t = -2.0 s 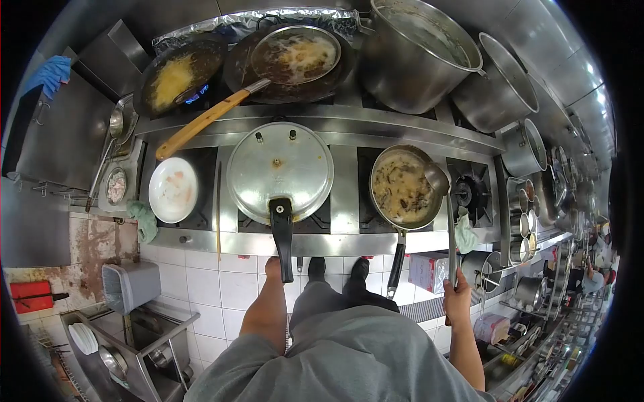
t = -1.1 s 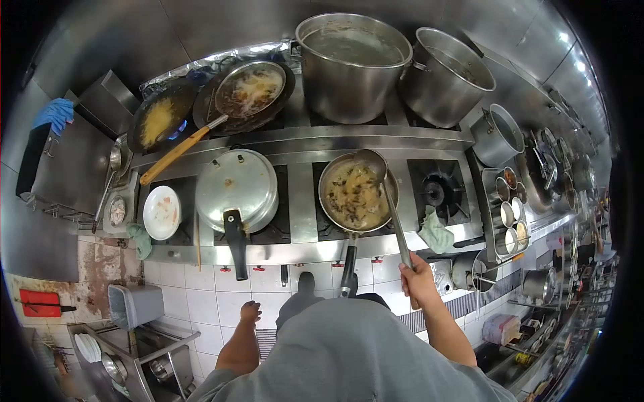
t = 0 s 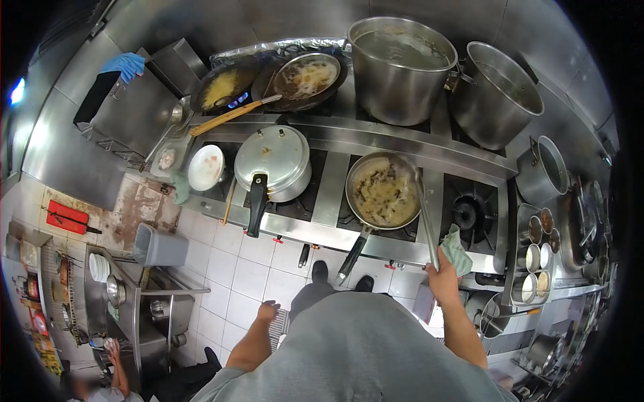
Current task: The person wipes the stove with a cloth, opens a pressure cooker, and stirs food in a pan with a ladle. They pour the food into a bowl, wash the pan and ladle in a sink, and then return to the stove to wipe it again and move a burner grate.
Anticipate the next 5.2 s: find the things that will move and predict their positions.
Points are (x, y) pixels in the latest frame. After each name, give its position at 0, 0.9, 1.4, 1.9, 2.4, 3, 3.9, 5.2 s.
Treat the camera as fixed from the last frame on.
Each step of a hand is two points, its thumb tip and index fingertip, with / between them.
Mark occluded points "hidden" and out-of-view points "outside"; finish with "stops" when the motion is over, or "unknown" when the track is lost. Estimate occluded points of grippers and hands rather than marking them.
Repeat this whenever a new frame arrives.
long steel ladle with wooden grip: (424, 213) (417, 205) (417, 222) (419, 219) (423, 229) (411, 232) outside outside
steel pan with black handle: (383, 191) (383, 191) (383, 191) (383, 191) (383, 191) (381, 187) (418, 324) (454, 341)
left hand: (279, 305)/(276, 301) (273, 295)/(271, 291) (264, 279)/(262, 276) (317, 268)/(318, 265) (349, 250)/(353, 253) (359, 251)/(365, 256) (314, 330)/(319, 326) (361, 351)/(363, 346)
right hand: (429, 264)/(437, 246) (419, 265)/(429, 249) (409, 281)/(422, 269) (408, 284)/(422, 272) (422, 290)/(431, 274) (409, 278)/(412, 269) outside outside

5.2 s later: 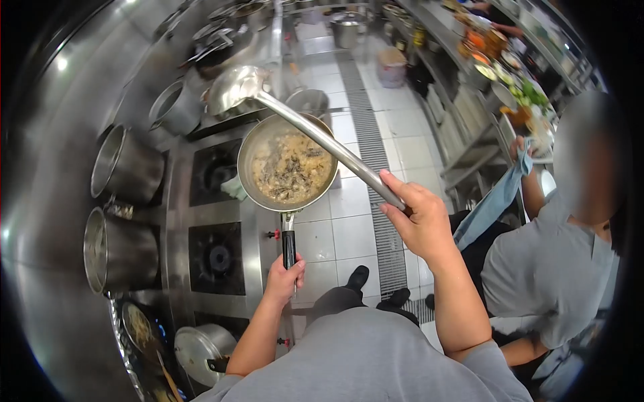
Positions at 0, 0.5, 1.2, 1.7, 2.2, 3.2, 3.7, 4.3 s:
long steel ladle with wooden grip: (317, 136) (225, 213) (401, 295) (526, 281) (561, 260) (561, 259) (569, 243) (582, 254)
steel pan with black handle: (288, 163) (222, 220) (356, 227) (480, 227) (526, 217) (525, 213) (530, 214) (538, 204)
left hand: (303, 262)/(300, 261) (261, 305)/(258, 304) (364, 326)/(360, 323) (460, 321)/(457, 317) (509, 288)/(507, 284) (536, 289)/(534, 286) (540, 289)/(537, 287) (543, 276)/(541, 275)
right hand: (387, 209)/(384, 174) (301, 262)/(292, 235) (431, 320)/(420, 320) (519, 330)/(519, 315) (552, 303)/(549, 292) (558, 302)/(559, 290) (572, 276)/(571, 266) (585, 278)/(581, 277)

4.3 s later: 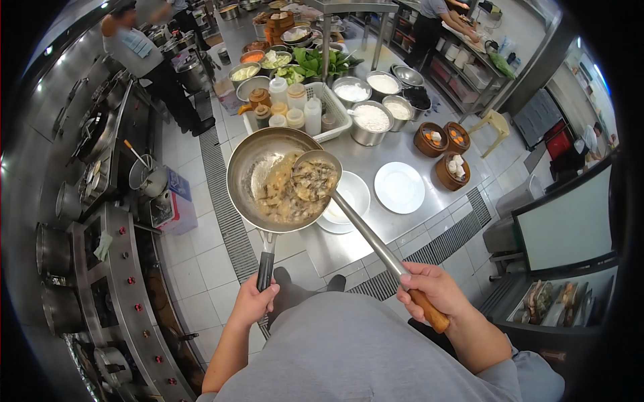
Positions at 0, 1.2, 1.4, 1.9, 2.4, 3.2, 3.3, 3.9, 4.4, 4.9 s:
long steel ladle with wooden grip: (364, 229) (387, 237) (387, 236) (385, 230) (378, 233) (265, 244) (255, 252) (291, 338) outside outside
steel pan with black handle: (279, 181) (300, 159) (301, 157) (310, 159) (344, 177) (234, 186) (224, 196) (283, 312) outside outside
left hand: (277, 286)/(273, 284) (279, 263)/(272, 262) (276, 264)/(269, 261) (277, 264)/(269, 257) (279, 268)/(271, 259) (216, 283)/(214, 280) (202, 283)/(200, 281) (213, 305)/(214, 301) outside outside
right hand: (404, 276)/(392, 275) (405, 297)/(404, 278) (406, 299)/(407, 278) (405, 297)/(410, 276) (400, 299)/(409, 275) (280, 304)/(280, 284) (265, 308)/(265, 292) (287, 389)/(288, 387) outside outside

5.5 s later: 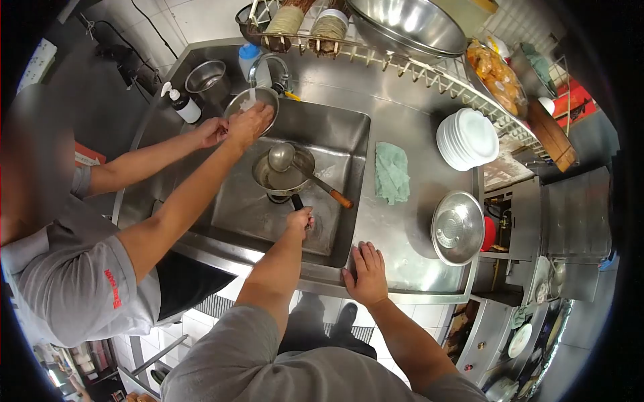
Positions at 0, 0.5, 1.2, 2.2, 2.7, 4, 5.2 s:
left hand: (312, 208)/(310, 213) (302, 218)/(296, 210) outside outside (342, 379)/(346, 371) outside/(432, 397) outside
right hand: (348, 271)/(357, 248) (346, 275)/(351, 258) (311, 313)/(309, 300) outside outside outside outside

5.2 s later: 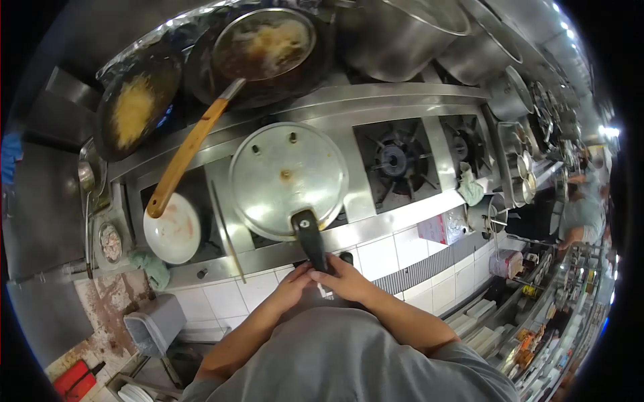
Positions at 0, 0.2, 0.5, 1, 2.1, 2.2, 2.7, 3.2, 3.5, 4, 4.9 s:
green cloth: (470, 188) (470, 188) (470, 188) (446, 170) (379, 208) (381, 211) stops
pressure cooker lid with black handle: (288, 180) (288, 180) (288, 180) (288, 180) (288, 180) (288, 180) (288, 173) (287, 167) (288, 173) stops
left hand: (311, 271)/(318, 262) (310, 269)/(318, 262) (287, 279)/(287, 276) (300, 335)/(291, 331) (311, 298)/(310, 288) (314, 280)/(319, 269) (320, 268)/(323, 267) (312, 268)/(316, 270) (305, 272)/(314, 267) (318, 267)/(325, 264) (330, 264)/(327, 264)
right hand: (315, 274)/(320, 258) (333, 269)/(329, 256) (415, 227)/(420, 217) (442, 186)/(447, 173) (385, 239)/(383, 224) (378, 243)/(377, 227) (321, 281)/(328, 263) (339, 252)/(341, 241) (341, 251)/(349, 248) (343, 235)/(349, 244) (336, 237)/(345, 251)

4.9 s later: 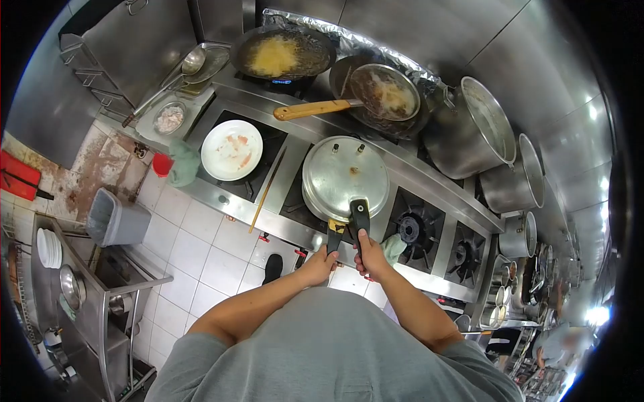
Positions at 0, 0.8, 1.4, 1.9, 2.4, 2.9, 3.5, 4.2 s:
pressure cooker lid with black handle: (347, 176) (346, 178) (341, 180) (341, 182) (347, 178) (346, 178) (341, 174) (338, 187)
left hand: (336, 254)/(332, 255) (341, 250)/(338, 258) (336, 254)/(338, 255) (299, 243)/(298, 241) (311, 241)/(318, 245) (322, 245)/(328, 249) (341, 243)/(345, 242) (316, 268)/(320, 267)
right hand: (363, 229)/(356, 249) (356, 230)/(346, 250) (339, 233)/(326, 246) (349, 250)/(334, 256) (335, 256)/(336, 253) (367, 248)/(372, 245) (362, 264)/(365, 261) (375, 276)/(374, 269)

